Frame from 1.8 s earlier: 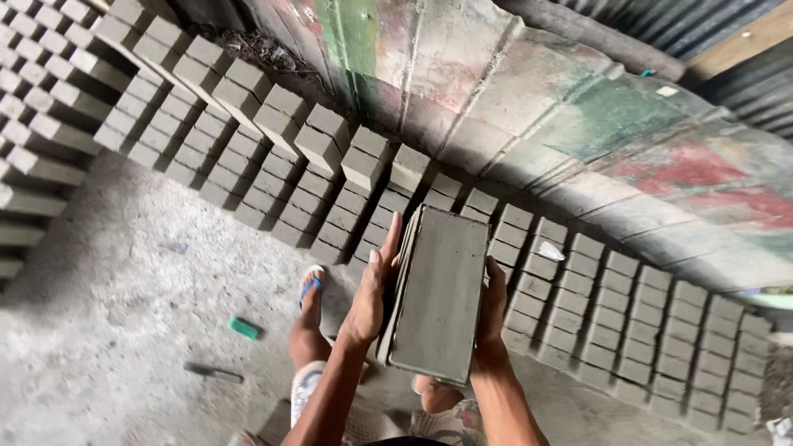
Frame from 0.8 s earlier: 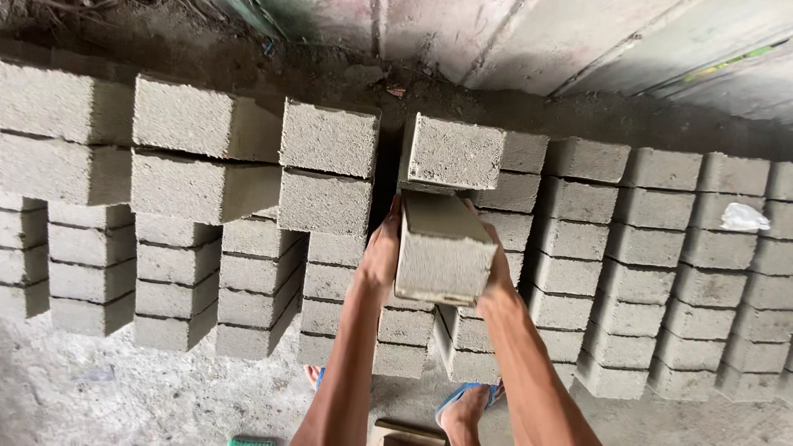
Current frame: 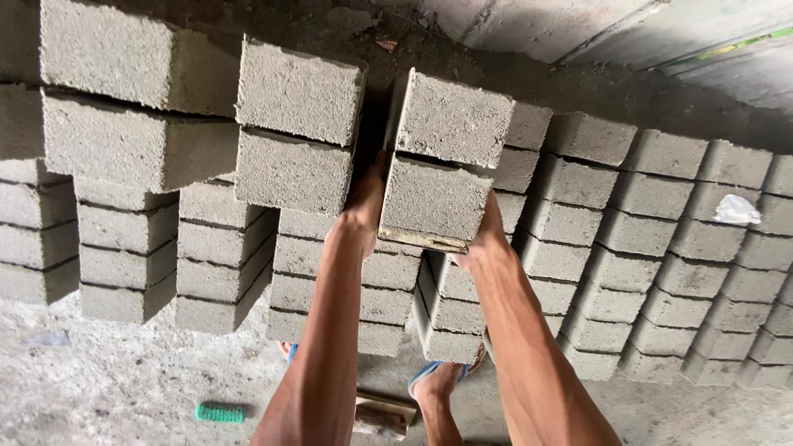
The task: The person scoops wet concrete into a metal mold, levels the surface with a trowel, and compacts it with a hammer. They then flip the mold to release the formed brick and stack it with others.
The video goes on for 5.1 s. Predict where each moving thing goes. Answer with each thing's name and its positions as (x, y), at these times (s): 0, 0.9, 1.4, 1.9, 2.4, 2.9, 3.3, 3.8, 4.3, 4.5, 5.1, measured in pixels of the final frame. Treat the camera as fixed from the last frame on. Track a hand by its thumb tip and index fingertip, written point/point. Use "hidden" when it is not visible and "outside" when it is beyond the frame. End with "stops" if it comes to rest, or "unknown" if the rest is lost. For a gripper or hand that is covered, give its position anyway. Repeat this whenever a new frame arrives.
black riveted base plate: (424, 240) outside (786, 359) outside outside outside outside outside outside outside outside
crumpled white scrap: (737, 211) (737, 211) (737, 211) (694, 196) (691, 127) outside outside outside hidden hidden hidden
left hand: (380, 167)/(381, 170) (567, 433)/(550, 375) (734, 274)/(735, 268) (719, 236)/(725, 223) (746, 201)/(761, 179) (725, 212)/(729, 202) outside/(773, 298) outside outside outside outside
right hand: (476, 195)/(465, 186) outside/(650, 408) outside outside outside outside outside outside outside outside outside

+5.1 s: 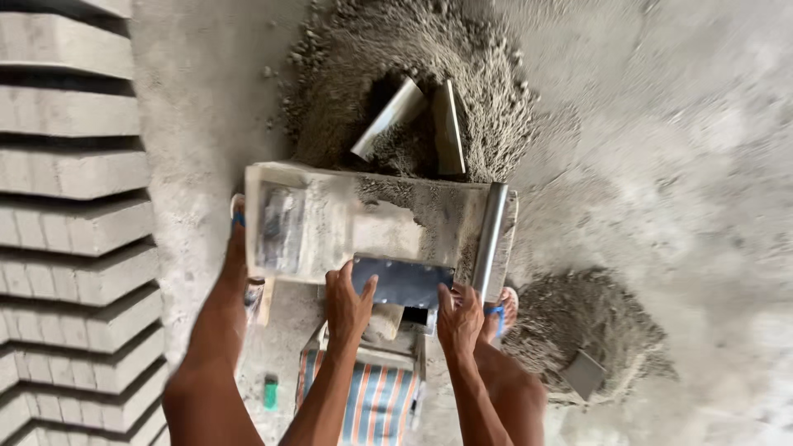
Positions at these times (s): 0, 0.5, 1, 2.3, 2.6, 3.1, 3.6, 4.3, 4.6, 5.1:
black riveted base plate: (401, 282) (401, 191) (393, 234) stops
metal brick mold with handles: (409, 320) (409, 320) (409, 320) (401, 307) (398, 307) (396, 282) (405, 231) stops
metal scraper plate: (388, 119) (388, 119) (388, 119) (388, 119) (388, 119) (388, 119) (388, 119) (386, 35) (399, 81) (361, 108)
metal scraper plate: (449, 128) (449, 128) (449, 128) (449, 128) (449, 128) (449, 128) (449, 128) (467, 64) (438, 91) (446, 107)
left hand: (376, 282)/(351, 268) (381, 202)/(355, 190) (372, 238)/(348, 222) (333, 287)/(335, 296) (337, 296)/(336, 302) (299, 270)/(312, 279) (304, 196)/(311, 190) (370, 62)/(370, 57) (376, 105)/(376, 109) (354, 134)/(351, 136)
right hand: (442, 290)/(453, 289) (447, 196)/(448, 190) (436, 246)/(439, 233) (460, 308)/(467, 304) (456, 313)/(459, 318) (485, 300)/(471, 297) (487, 227)/(482, 228) (480, 77)/(484, 87) (453, 108)/(455, 116) (449, 119)/(446, 142)

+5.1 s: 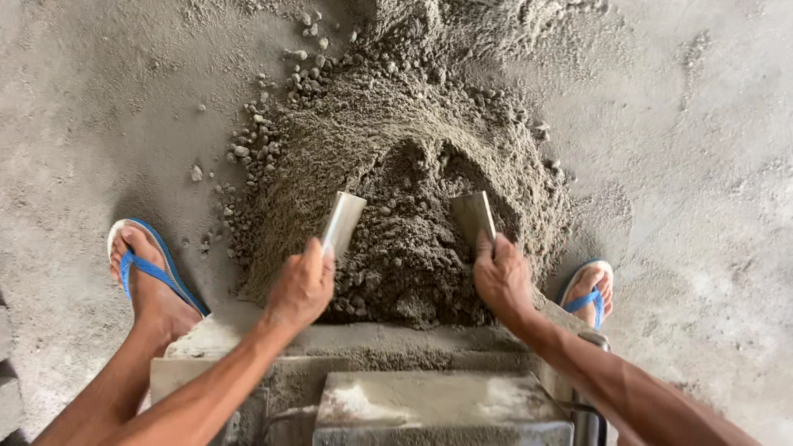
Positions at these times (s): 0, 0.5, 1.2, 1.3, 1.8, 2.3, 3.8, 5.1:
metal scraper plate: (342, 225) (362, 220) (376, 441) outside outside (413, 276) (298, 381) outside
metal scraper plate: (477, 221) (478, 219) outside outside outside outside (462, 445) outside
left hand: (334, 268)/(329, 268) (363, 260)/(359, 254) outside/(358, 415) outside/(368, 421) outside/(397, 435) (368, 316)/(371, 266) (285, 418)/(280, 348) outside
right hand: (483, 238)/(479, 268) (482, 247)/(471, 261) outside outside outside outside (476, 419)/(467, 393) outside

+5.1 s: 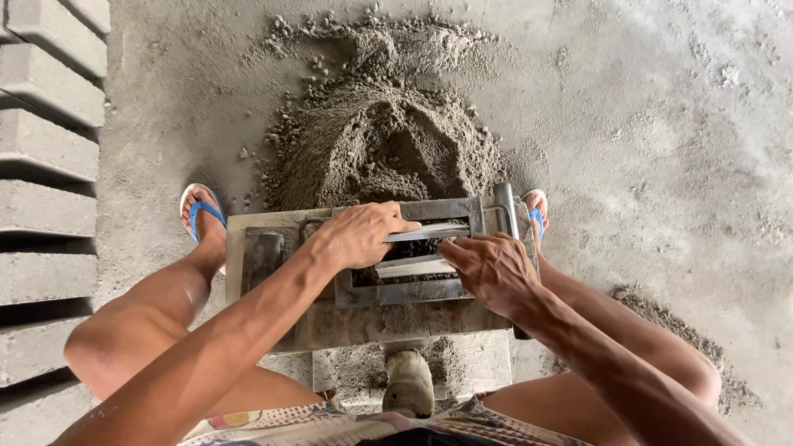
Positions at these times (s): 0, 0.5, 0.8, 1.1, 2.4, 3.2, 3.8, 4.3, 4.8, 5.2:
metal scraper plate: (424, 232) (290, 222) (372, 113) (389, 140) (379, 165) stops
metal scraper plate: (416, 265) (531, 241) (448, 114) (423, 136) (438, 155) stops
wooden tamping block: hidden hidden hidden hidden (188, 435) (90, 393) (419, 249) (431, 250) (431, 260) (412, 264)
steel pipe: (512, 248) (512, 248) (512, 248) (512, 248) hidden hidden (511, 264) (531, 253) (538, 272) (490, 303)
left hand: (385, 242)/(415, 231) (289, 257)/(278, 253) (356, 153)/(353, 144) (373, 171)/(366, 163) (151, 385)/(142, 387) (116, 389)/(94, 360) (448, 279)/(427, 239) (466, 278)/(452, 237) (462, 284)/(435, 231) (380, 299)/(375, 230)
right hand: (467, 262)/(441, 256) (518, 269)/(523, 284) (461, 143)/(466, 140) (446, 173)/(449, 160) (71, 364)/(114, 357) (120, 299)/(136, 283) (501, 249)/(514, 242) (522, 241)/(529, 248) (522, 246)/(514, 246) (465, 257)/(462, 276)

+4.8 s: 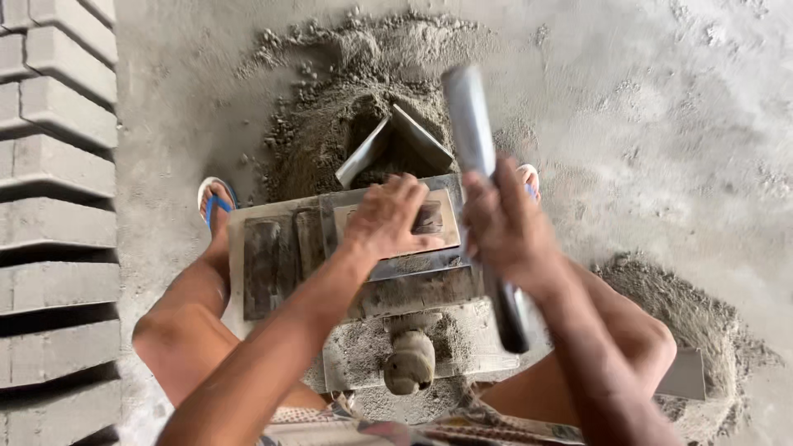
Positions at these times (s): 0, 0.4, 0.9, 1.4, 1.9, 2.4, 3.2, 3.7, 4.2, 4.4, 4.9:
wooden tamping block: (406, 223) (391, 231) (389, 217) (390, 221) (390, 226) (392, 224) (401, 223) (338, 194) (110, 373) (200, 405) hidden
steel pipe: (486, 208) (458, 246) (452, 215) (465, 208) (450, 239) (432, 294) (478, 216) (482, 205) stops
left hand: (439, 245)/(410, 197) (365, 268)/(355, 203) (370, 270)/(356, 207) (370, 271)/(355, 207) (370, 272)/(357, 209) (371, 269)/(357, 209) (416, 253)/(406, 211) (344, 228)/(333, 186) (164, 373)/(124, 352) (238, 400)/(210, 391) (274, 213)/(272, 188)
right hand: (470, 187)/(468, 190) (424, 207)/(428, 229) (433, 213)/(426, 214) (439, 216)/(433, 222) (424, 244)/(440, 242) (418, 252)/(411, 285) (483, 224)/(480, 223) (373, 206)/(350, 175) (129, 355)/(106, 346) (200, 384)/(187, 375) (385, 242)/(383, 221)

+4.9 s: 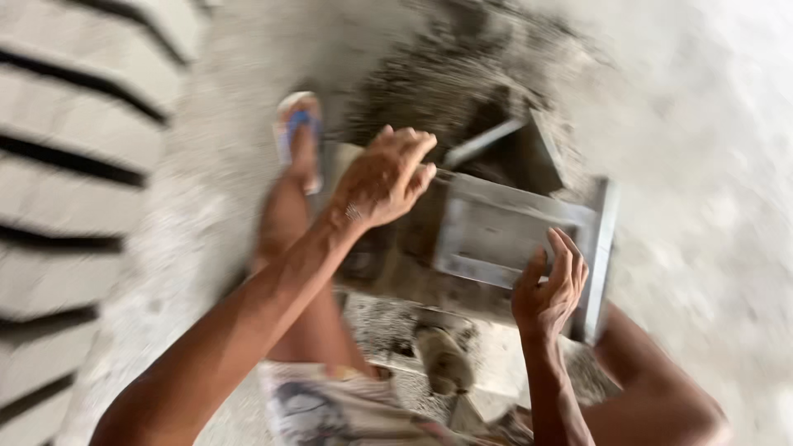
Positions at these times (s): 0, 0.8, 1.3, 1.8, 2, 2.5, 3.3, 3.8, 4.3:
wide flat metal trowel: hidden hidden outside outside outside outside (755, 273) (533, 240) (617, 243)
left hand: (427, 179)/(428, 152) outside/(789, 374) outside outside outside outside (512, 215)/(515, 188) (465, 183)/(472, 154) (493, 208)/(494, 179)
right hand: (535, 256)/(540, 235) (719, 380)/(723, 377) outside (578, 426)/(560, 435) (589, 444)/outside outside (646, 282)/(664, 281) (505, 242)/(536, 220) (569, 245)/(627, 222)

